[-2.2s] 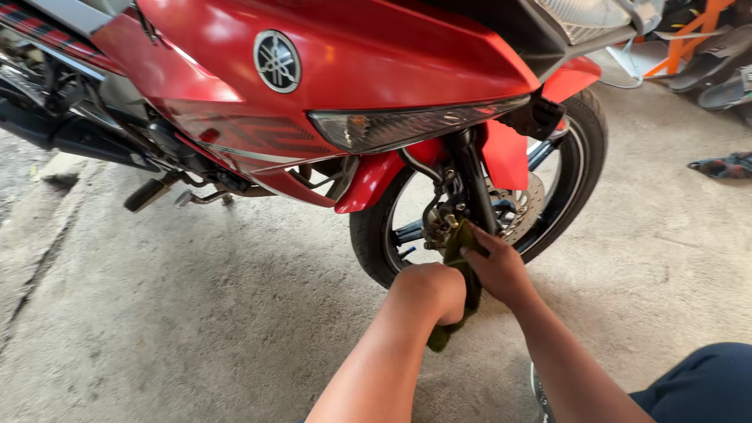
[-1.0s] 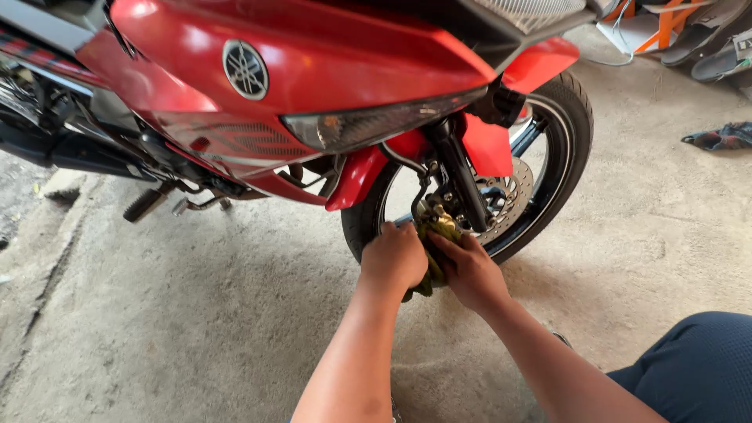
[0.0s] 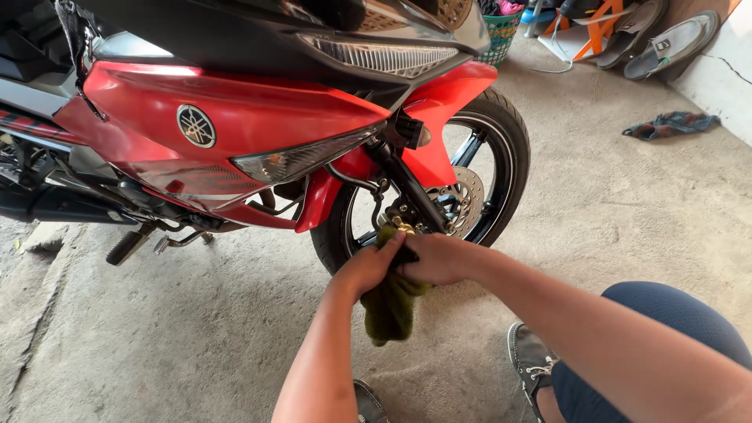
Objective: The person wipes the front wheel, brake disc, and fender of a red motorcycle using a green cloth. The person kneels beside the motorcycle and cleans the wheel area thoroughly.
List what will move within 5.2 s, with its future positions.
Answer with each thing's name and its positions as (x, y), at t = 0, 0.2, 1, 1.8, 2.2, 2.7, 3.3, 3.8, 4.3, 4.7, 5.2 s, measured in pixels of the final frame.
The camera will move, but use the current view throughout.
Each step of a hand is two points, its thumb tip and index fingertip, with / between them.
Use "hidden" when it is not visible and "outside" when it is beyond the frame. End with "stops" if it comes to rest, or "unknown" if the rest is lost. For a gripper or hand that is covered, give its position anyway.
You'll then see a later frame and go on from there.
green cloth: (390, 294) (380, 263) (371, 252) (377, 252) stops
left hand: (398, 236)/(390, 258) (371, 232)/(350, 232) (379, 222)/(366, 201) (392, 223)/(380, 215) (389, 230)/(377, 207) (388, 231)/(379, 212) (388, 231)/(378, 214) (388, 231)/(377, 213) (390, 230)/(380, 210) stops
right hand: (399, 271)/(406, 247) (412, 282)/(399, 245) (407, 261)/(390, 208) (405, 260)/(399, 207) stops

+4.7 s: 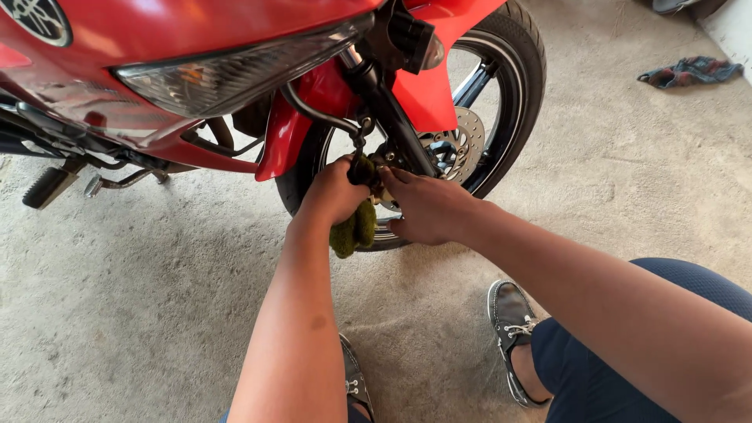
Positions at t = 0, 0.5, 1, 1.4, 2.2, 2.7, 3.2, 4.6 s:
green cloth: (355, 220) (355, 220) (358, 234) (343, 243) (367, 226) (371, 247) (393, 230) (489, 108)
left hand: (365, 190)/(357, 163) (365, 192)/(358, 166) (356, 194)/(347, 180) (342, 215)/(336, 205) (360, 216)/(354, 189) (361, 232)/(372, 212) (366, 244)/(365, 221) (388, 167)/(374, 160)
right hand: (394, 226)/(387, 162) (390, 231)/(386, 165) (391, 230)/(382, 165) (383, 233)/(376, 167) (396, 211)/(383, 163) (394, 210)/(381, 171) (426, 210)/(433, 208) (493, 115)/(509, 89)

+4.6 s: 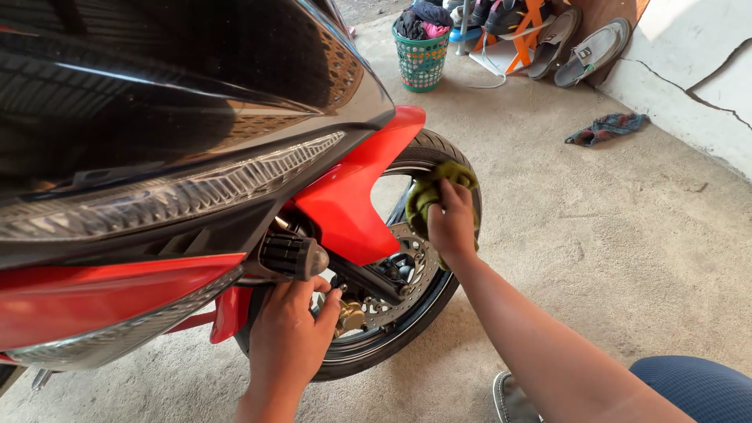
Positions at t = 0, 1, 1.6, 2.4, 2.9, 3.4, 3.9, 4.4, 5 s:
green cloth: (432, 197) (445, 254) (445, 260) (439, 283) (446, 293) (446, 283) (440, 281) (415, 234) outside
left hand: (338, 294)/(323, 290) (337, 292)/(324, 293) (338, 292)/(330, 287) (337, 317)/(315, 279) (330, 313)/(315, 279) outside outside outside outside
right hand: (438, 203)/(446, 177) (427, 219)/(414, 205) (433, 230)/(416, 234) (441, 247)/(420, 235) (439, 245)/(425, 240) (433, 234)/(427, 222) (431, 234)/(425, 222) (421, 223)/(413, 198) unknown

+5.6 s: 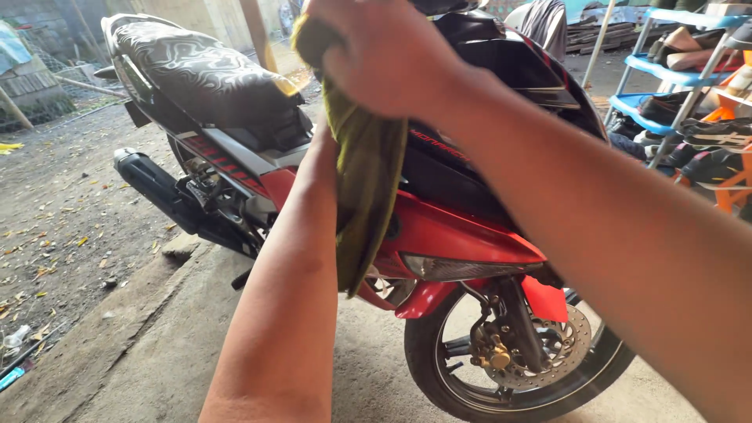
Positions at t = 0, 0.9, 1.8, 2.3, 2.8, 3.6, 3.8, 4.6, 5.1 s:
green cloth: (364, 165) (366, 189) (361, 205) (363, 210) (360, 210) (449, 350) (540, 385) (573, 354) (550, 375)
motorcycle front wheel with brake disc: (531, 335) (531, 335) (531, 335) (531, 335) (531, 335) (531, 335) (531, 335) (509, 316) (532, 329)
left hand: (371, 64)/(362, 43) (343, 73)/(340, 54) (308, 65)/(309, 54) (302, 71)/(303, 64) (305, 81)/(308, 78) (403, 291)/(411, 284) (518, 335)/(523, 341) (569, 320)/(552, 311) (547, 346)/(531, 340)
right hand: (337, 57)/(319, 31) (320, 60)/(308, 18) (283, 101)/(284, 89) (275, 101)/(269, 87) (272, 98)/(270, 87) (478, 310)/(462, 285) (534, 342)/(528, 317) (570, 269)/(563, 273) (583, 307)/(585, 304)

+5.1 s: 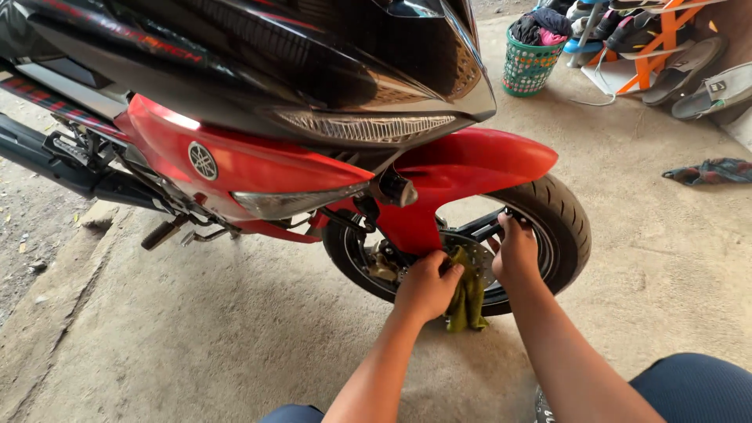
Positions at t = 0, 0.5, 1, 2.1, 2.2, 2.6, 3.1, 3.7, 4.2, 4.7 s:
green cloth: (465, 291) (438, 308) (447, 288) (511, 251) (521, 256) (548, 232) (520, 226) (449, 268) (461, 292) (427, 285)
left hand: (461, 265)/(450, 261) (446, 258)/(436, 261) (419, 248)/(407, 233) (420, 243)/(398, 222) (422, 245)/(397, 219) (480, 281)/(476, 260) (466, 262)/(456, 241) (419, 249)/(402, 218) (428, 246)/(413, 234) (421, 245)/(417, 240)
right hand: (504, 218)/(508, 214) (454, 288)/(460, 266) (451, 257)/(451, 235) (570, 177)/(565, 147) (564, 183)/(553, 154) (562, 164)/(546, 142) (527, 184)/(513, 151) (457, 227)/(434, 188) (443, 262)/(422, 224) (462, 239)/(466, 238)

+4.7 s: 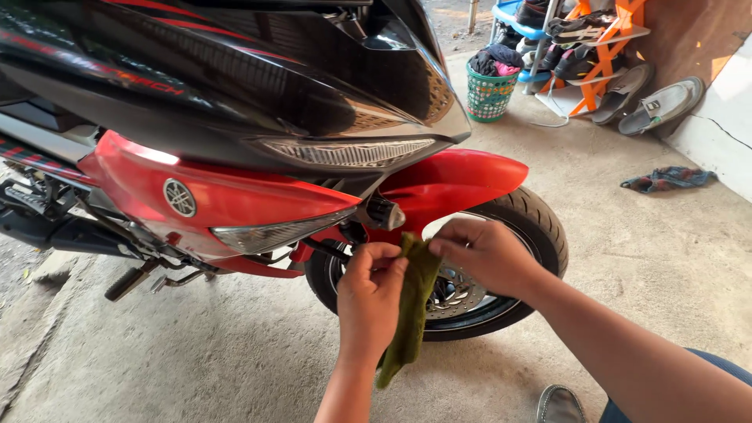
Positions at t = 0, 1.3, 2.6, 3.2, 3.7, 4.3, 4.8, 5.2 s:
green cloth: (410, 300) (430, 280) (419, 330) (448, 330) (502, 302) (490, 297) (505, 316) (492, 319)
left hand: (401, 260)/(397, 255) (405, 267)/(388, 246) (437, 308)/(416, 298) (448, 301)/(440, 290) (453, 322)/(430, 281) (451, 325)/(428, 288) (451, 325)/(431, 294) (450, 325)/(430, 297)
right hand: (440, 250)/(443, 249) (420, 245)/(395, 217) (442, 290)/(434, 289) (467, 284)/(456, 281) (510, 241)/(521, 232) (493, 257)/(473, 240) (512, 284)/(489, 269) (522, 301)/(493, 281)

